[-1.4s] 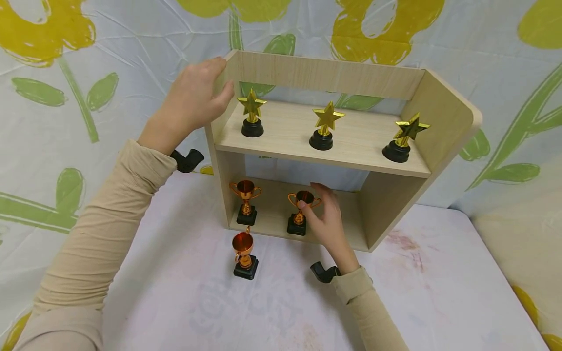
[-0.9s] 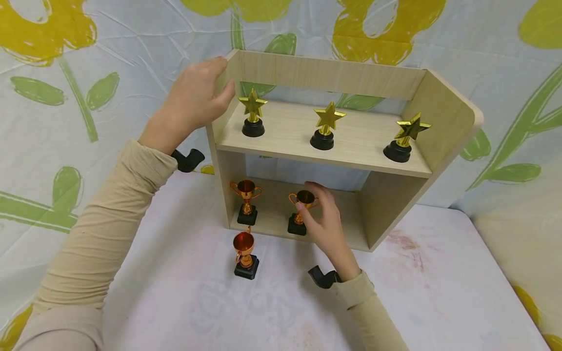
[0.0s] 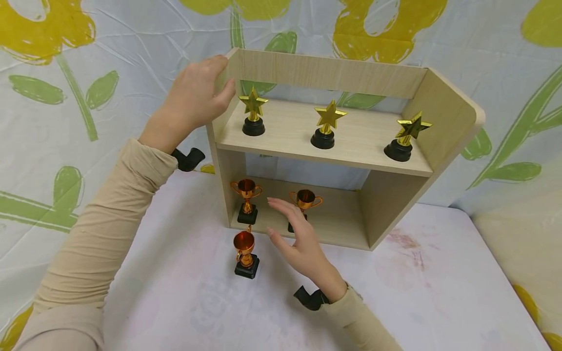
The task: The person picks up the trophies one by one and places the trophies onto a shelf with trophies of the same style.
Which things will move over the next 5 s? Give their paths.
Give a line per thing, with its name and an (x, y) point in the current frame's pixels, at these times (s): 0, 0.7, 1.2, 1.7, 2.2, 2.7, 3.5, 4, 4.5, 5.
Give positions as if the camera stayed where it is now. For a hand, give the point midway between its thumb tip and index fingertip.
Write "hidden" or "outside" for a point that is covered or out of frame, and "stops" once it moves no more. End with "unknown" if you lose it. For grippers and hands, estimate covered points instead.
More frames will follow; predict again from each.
small bronze cup trophy: (245, 253) (245, 253) (245, 253) (245, 253) (245, 255) (246, 256) (250, 256) (253, 254) (256, 252) (262, 250)
right hand: (278, 217) (255, 239) (251, 244) (249, 246) (250, 248) (251, 249) (254, 246) (257, 244) (260, 241) (266, 239)

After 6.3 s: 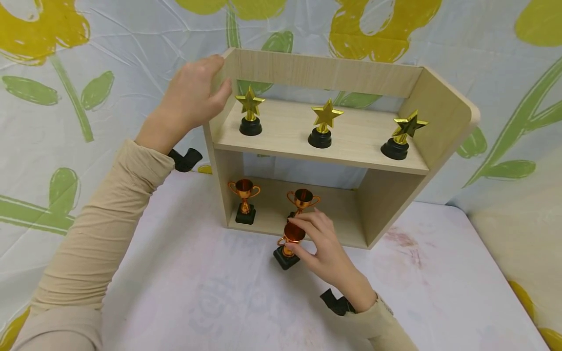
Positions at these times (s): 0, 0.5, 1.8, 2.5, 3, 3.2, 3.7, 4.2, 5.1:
small bronze cup trophy: (291, 244) (305, 243) (336, 238) (346, 235) (348, 233) (349, 231) (350, 229) (350, 226) (353, 225)
right hand: (296, 234) (311, 231) (345, 227) (356, 223) (360, 222) (361, 221) (362, 216) (365, 215) (369, 213)

